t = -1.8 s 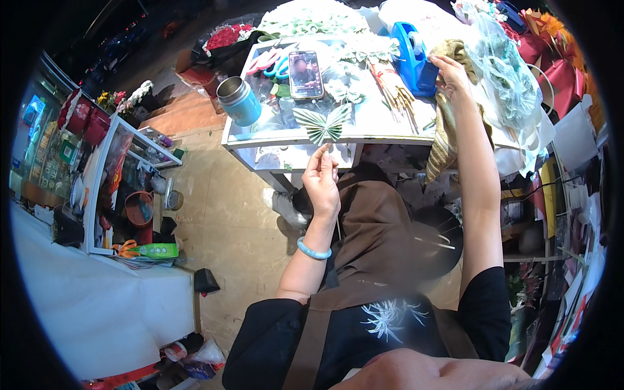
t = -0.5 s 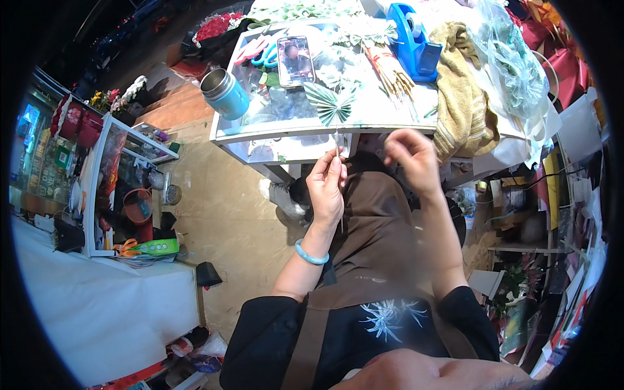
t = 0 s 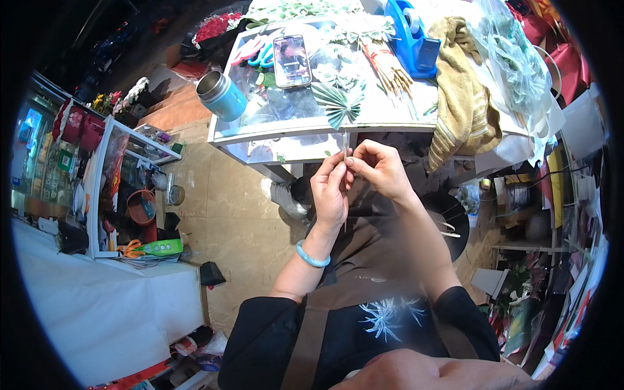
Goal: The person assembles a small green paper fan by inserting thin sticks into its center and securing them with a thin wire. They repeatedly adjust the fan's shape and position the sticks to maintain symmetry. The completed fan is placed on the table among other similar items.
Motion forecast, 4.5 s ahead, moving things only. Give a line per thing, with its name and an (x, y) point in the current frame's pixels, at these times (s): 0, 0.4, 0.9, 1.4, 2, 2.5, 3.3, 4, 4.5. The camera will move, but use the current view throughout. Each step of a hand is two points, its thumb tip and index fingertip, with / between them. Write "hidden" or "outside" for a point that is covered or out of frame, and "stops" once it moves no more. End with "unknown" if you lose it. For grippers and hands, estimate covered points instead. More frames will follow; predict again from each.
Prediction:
green folded paper butterfly fan on a stick: (341, 105) (346, 107) (384, 121) (390, 114) (402, 112) (414, 122) (400, 110) (402, 106) (416, 113)
left hand: (341, 163)/(346, 150) (342, 161)/(346, 155) (358, 164)/(356, 164) (365, 171)/(369, 174) (372, 177)/(373, 176) (377, 184)/(383, 192) (369, 173)/(374, 180) (373, 178)/(381, 191) (375, 176)/(384, 187)
right hand: (349, 162)/(353, 164) (354, 167)/(356, 166) (366, 169)/(364, 168) (373, 168)/(370, 165) (377, 168)/(375, 168) (388, 177)/(385, 178) (395, 166)/(392, 153) (384, 172)/(380, 171) (385, 172)/(380, 174)

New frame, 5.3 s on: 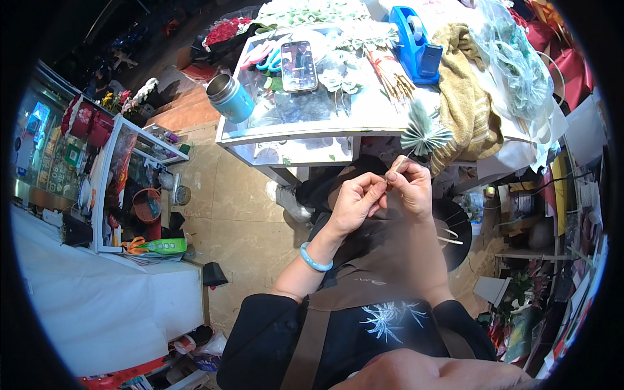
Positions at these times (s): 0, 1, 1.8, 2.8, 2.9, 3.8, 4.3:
green folded paper butterfly fan on a stick: (424, 134) (419, 135) (416, 136) (418, 157) (417, 159) (411, 145) (408, 149)
left hand: (383, 185)/(387, 189) (378, 184)/(384, 189) (377, 183)/(381, 173) (381, 188)/(382, 196) (380, 186)/(383, 193) (380, 183)/(388, 171) (385, 180)/(391, 172)
right hand: (389, 174)/(392, 180) (389, 176)/(384, 168) (394, 166)/(392, 157) (392, 180)/(390, 173) (391, 178)/(390, 170) (396, 169)/(391, 157) (392, 171)/(391, 164)

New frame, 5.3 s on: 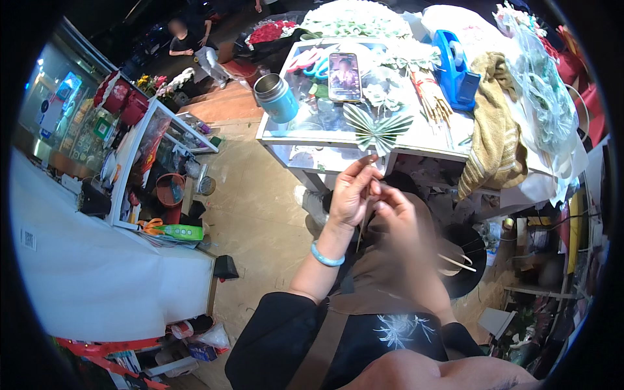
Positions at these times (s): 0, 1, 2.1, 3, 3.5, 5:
green folded paper butterfly fan on a stick: (376, 130) (370, 139) (528, 194) (486, 240) (485, 237) hidden
left hand: (368, 170)/(375, 160) (357, 155)/(366, 153) (395, 182)/(401, 176) (405, 188)/(410, 186) (414, 199)/(419, 196) (390, 200)/(390, 187)
right hand: (379, 204)/(376, 188) (365, 217)/(363, 210) (497, 214)/(498, 208) (470, 247)/(470, 247) (467, 243)/(468, 242) (442, 75)/(441, 72)

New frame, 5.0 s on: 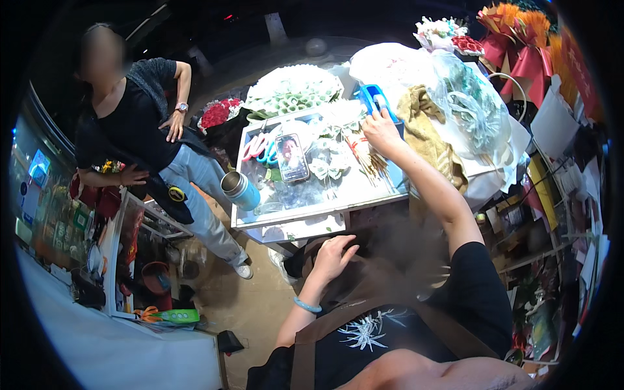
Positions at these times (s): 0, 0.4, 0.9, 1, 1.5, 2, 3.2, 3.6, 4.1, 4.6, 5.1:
green folded paper butterfly fan with wire: (353, 121) (362, 113) (325, 194) (318, 200) (318, 217) (337, 223) (346, 229) (329, 221) (312, 209) (321, 203) (319, 200)
left hand: (354, 249)/(351, 239) (378, 226)/(375, 216) (337, 199)/(345, 185) (324, 200)/(338, 191) (316, 220)/(327, 221) (343, 224)/(347, 220) (351, 227)/(353, 222) (322, 217)/(327, 213) (316, 214)/(320, 213) (318, 214)/(323, 211) (321, 210)/(331, 215)
right hand: (371, 131)/(370, 128) (383, 120)/(382, 123) (356, 204)/(350, 201) (346, 219)/(343, 217) (354, 220)/(350, 215) (355, 222)/(350, 215) (351, 206)/(352, 215) (348, 200)/(342, 200) (338, 225)/(338, 221) (338, 209)/(340, 211) (331, 209)/(333, 213)

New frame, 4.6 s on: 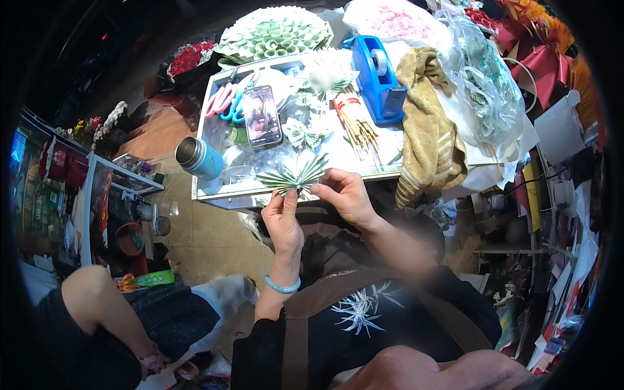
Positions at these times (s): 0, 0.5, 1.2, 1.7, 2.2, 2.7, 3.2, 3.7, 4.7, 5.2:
green folded paper butterfly fan with wire: (294, 178) (292, 175) (318, 181) (330, 183) (331, 180) (327, 179) (268, 171) (252, 173) (238, 177) (325, 153)
thin wooden stick: hidden hidden hidden hidden hidden hidden (371, 131) (402, 150) (317, 224) (306, 225)
left hand: (289, 192)/(296, 187) (293, 188)/(305, 194) (309, 190)/(317, 184) (320, 194)/(330, 186) (321, 193)/(329, 188) (317, 194)/(326, 194) (273, 188)/(279, 183) (259, 187)/(264, 182) (263, 190)/(267, 181) (318, 182)/(322, 177)
right hand: (314, 189)/(317, 190) (305, 187)/(308, 191) (346, 211)/(314, 144) (352, 196)/(327, 130) (351, 184)/(323, 144) (373, 174)/(335, 132) (379, 133)/(381, 131) (412, 162)/(415, 162) (382, 194)/(379, 193) (323, 185)/(314, 180)

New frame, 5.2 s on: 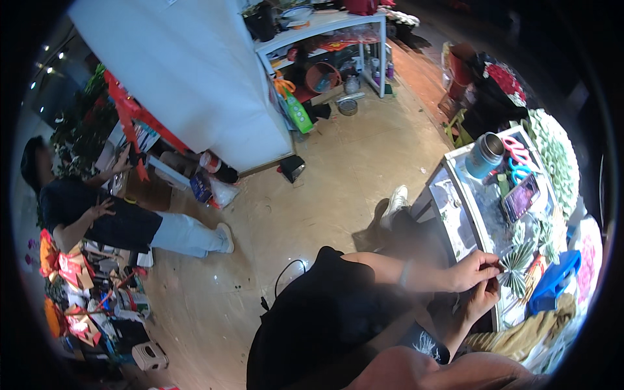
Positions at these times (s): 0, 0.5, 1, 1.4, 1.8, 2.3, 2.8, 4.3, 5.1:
green folded paper butterfly fan with wire: (515, 268) hidden hidden hidden (503, 253) (509, 253) (509, 262) (507, 257) (516, 247)
thin wooden stick: (454, 272) (449, 262) (443, 252) (437, 249) (430, 245) (441, 251) (465, 257) (467, 261) (477, 260)
left hand: (497, 272)/(499, 273) (488, 274)/(493, 268) (483, 271)/(484, 270) (482, 280)/(484, 280) (472, 270)/(480, 265) (475, 260)/(477, 258) (478, 259)/(480, 260) (475, 263)/(478, 264) (483, 258)/(488, 258)
right hand: (487, 274)/(488, 265) (501, 273)/(499, 271) (497, 275)/(497, 273) (489, 281)/(490, 280) (483, 269)/(482, 272) (488, 268)/(492, 260) (504, 266)/(509, 263) (536, 315)/(533, 314) (479, 273)/(476, 274)

